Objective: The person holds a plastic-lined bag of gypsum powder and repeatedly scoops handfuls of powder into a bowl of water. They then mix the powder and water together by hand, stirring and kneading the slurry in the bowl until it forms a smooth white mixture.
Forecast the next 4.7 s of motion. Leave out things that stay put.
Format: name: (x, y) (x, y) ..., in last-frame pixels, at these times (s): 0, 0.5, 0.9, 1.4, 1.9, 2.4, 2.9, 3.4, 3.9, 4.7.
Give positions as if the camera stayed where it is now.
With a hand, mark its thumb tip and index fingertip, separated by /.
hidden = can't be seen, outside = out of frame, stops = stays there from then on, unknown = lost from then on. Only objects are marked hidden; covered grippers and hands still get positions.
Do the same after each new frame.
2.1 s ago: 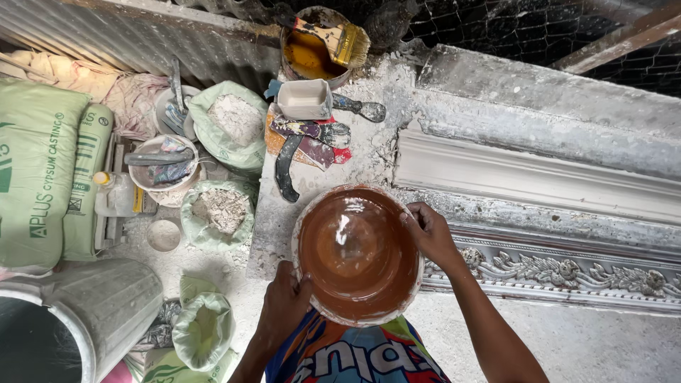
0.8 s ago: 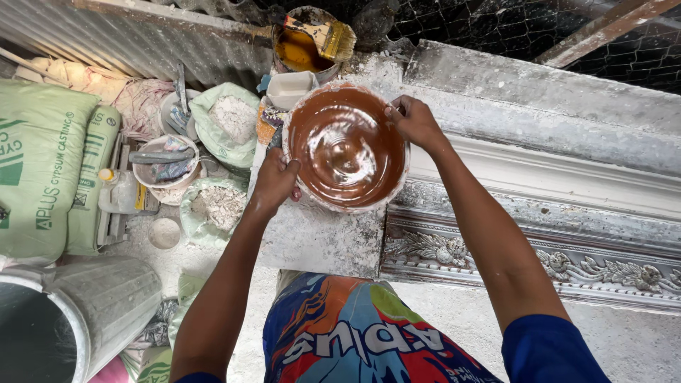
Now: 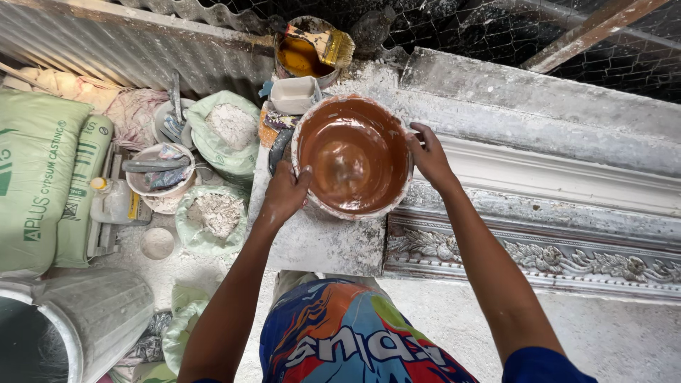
green bag of gypsum powder with rolled rim: (155, 374) (155, 374) (155, 374) (155, 374) outside outside outside outside (290, 272) (289, 287)
left hand: (308, 170)/(295, 175) (274, 237)/(271, 227) (301, 363)/(285, 351) outside outside outside outside outside (204, 240)/(214, 228) (241, 247)/(216, 217)
right hand: (407, 132)/(409, 121) (435, 208)/(439, 196) (334, 327)/(325, 311) outside/(256, 376) outside outside outside/(331, 351) (422, 336)/(404, 284) (387, 274)/(385, 237) (390, 288)/(400, 278)

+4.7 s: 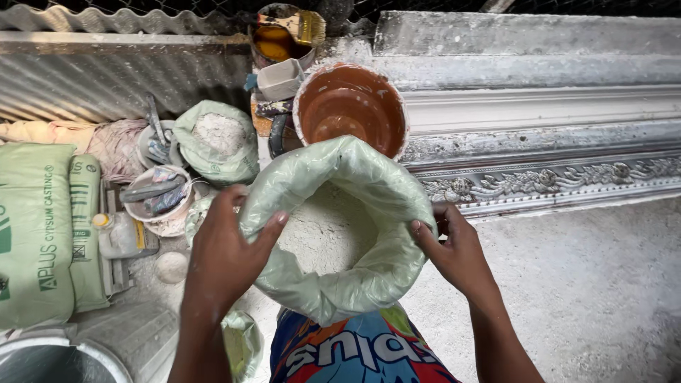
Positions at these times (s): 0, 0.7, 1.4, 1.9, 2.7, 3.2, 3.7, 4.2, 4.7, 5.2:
green bag of gypsum powder with rolled rim: (336, 229) (314, 234) (318, 242) (316, 240) (315, 223) (321, 216) (321, 225) (319, 222) (319, 225) (317, 227)
left hand: (276, 217)/(245, 198) (223, 168)/(240, 177) (246, 227)/(265, 227) (275, 223)/(254, 210) (273, 208)/(252, 181) (283, 180)/(266, 160) (287, 196)/(270, 172) (267, 176)/(260, 167) stops
right hand: (417, 227)/(422, 219) (413, 224)/(396, 209) (363, 197)/(349, 200) (351, 231)/(338, 216) (288, 213)/(288, 206) (291, 233)/(282, 219) (308, 220)/(296, 234) (336, 186)/(310, 191) (373, 90)/(344, 94) (349, 117)/(350, 123)

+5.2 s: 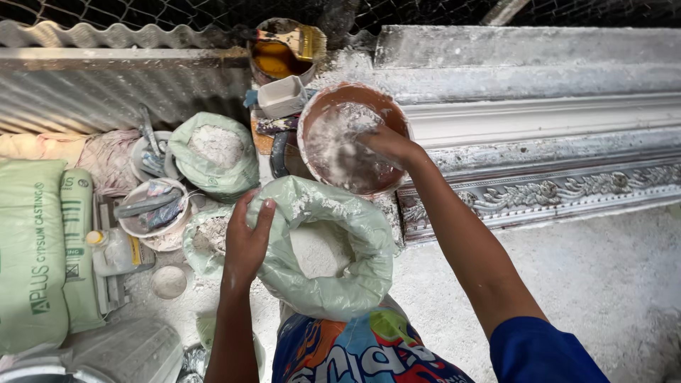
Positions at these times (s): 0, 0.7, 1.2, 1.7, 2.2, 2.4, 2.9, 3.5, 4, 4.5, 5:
left hand: (269, 202)/(261, 190) (273, 220)/(274, 201) (281, 227)/(279, 212) (294, 219)/(295, 202) (304, 201)/(303, 189) (304, 201)/(304, 190) (277, 189)/(283, 182) (275, 192)/(276, 183) (275, 195)/(275, 185) (282, 205)/(278, 191) (289, 237)/(280, 211)
right hand: (352, 134)/(352, 138) (351, 267)/(359, 261) (315, 249)/(317, 237) (298, 244)/(298, 230) (309, 266)/(302, 255) (322, 269)/(319, 273) (336, 212)/(313, 221) (373, 110)/(349, 114) (368, 110)/(364, 110) (353, 174)/(349, 163) (314, 227)/(322, 224)

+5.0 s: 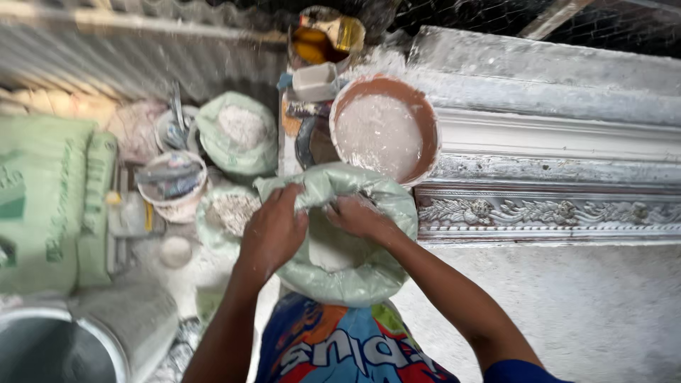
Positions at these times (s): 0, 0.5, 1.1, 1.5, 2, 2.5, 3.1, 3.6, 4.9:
green bag of gypsum powder with rolled rim: (343, 234) (338, 235) (350, 222) (353, 228) (339, 229) (345, 228) (344, 233) (346, 229) (340, 233)
left hand: (306, 215)/(300, 190) (308, 223)/(290, 190) (295, 186)/(285, 159) (309, 201)/(295, 176) (284, 176)/(276, 167) (284, 180)/(279, 171) (300, 187)/(284, 168) (296, 199)/(297, 180) (335, 192)/(336, 187)
right hand: (328, 213)/(335, 212) (302, 218)/(304, 211) (343, 255)/(340, 251) (327, 241)/(318, 232) (343, 221)/(329, 216) (389, 105)/(375, 116) (411, 203)/(418, 186) (426, 231)/(430, 215) (305, 244)/(304, 235)

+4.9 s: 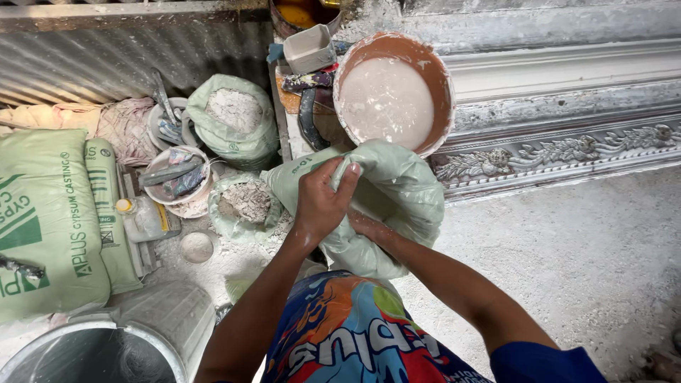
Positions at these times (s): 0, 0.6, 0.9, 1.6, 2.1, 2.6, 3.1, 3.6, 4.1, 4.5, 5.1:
left hand: (355, 168)/(354, 162) (319, 147)/(324, 153) (319, 151)/(323, 153) (325, 162)/(323, 181) (332, 170)/(327, 190) (332, 150)/(326, 171) (314, 141)/(317, 160) (312, 150)/(316, 171) (331, 177)/(326, 172) (331, 172)/(326, 172) (332, 180)/(330, 176)
right hand: (326, 221)/(323, 213) (361, 215)/(358, 202) (392, 120)/(381, 100) (407, 181)/(383, 176) (322, 198)/(320, 178) (357, 223)/(352, 219) (353, 192)/(347, 175) (420, 70)/(391, 75) (423, 147)/(408, 139) (349, 206)/(344, 196) (334, 186)/(333, 177)

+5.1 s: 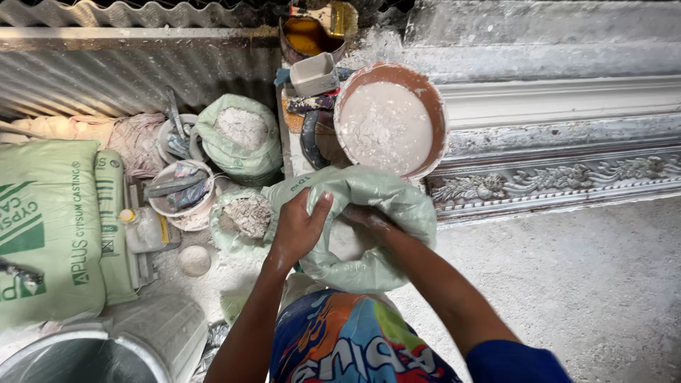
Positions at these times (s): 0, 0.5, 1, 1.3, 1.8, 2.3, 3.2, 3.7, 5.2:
left hand: (329, 196)/(327, 193) (334, 185)/(328, 190) (314, 171)/(316, 172) (314, 172)/(318, 173) (314, 176)/(318, 175) (319, 192)/(324, 189) (336, 209)/(340, 205) (333, 180)/(336, 177) (334, 193)/(325, 182)
right hand: (333, 204)/(332, 196) (326, 247)/(322, 239) (343, 231)/(340, 209) (387, 155)/(379, 146) (397, 112)/(395, 99) (350, 238)/(350, 226) (325, 219)/(326, 212) (338, 244)/(334, 235) (389, 208)/(376, 202)

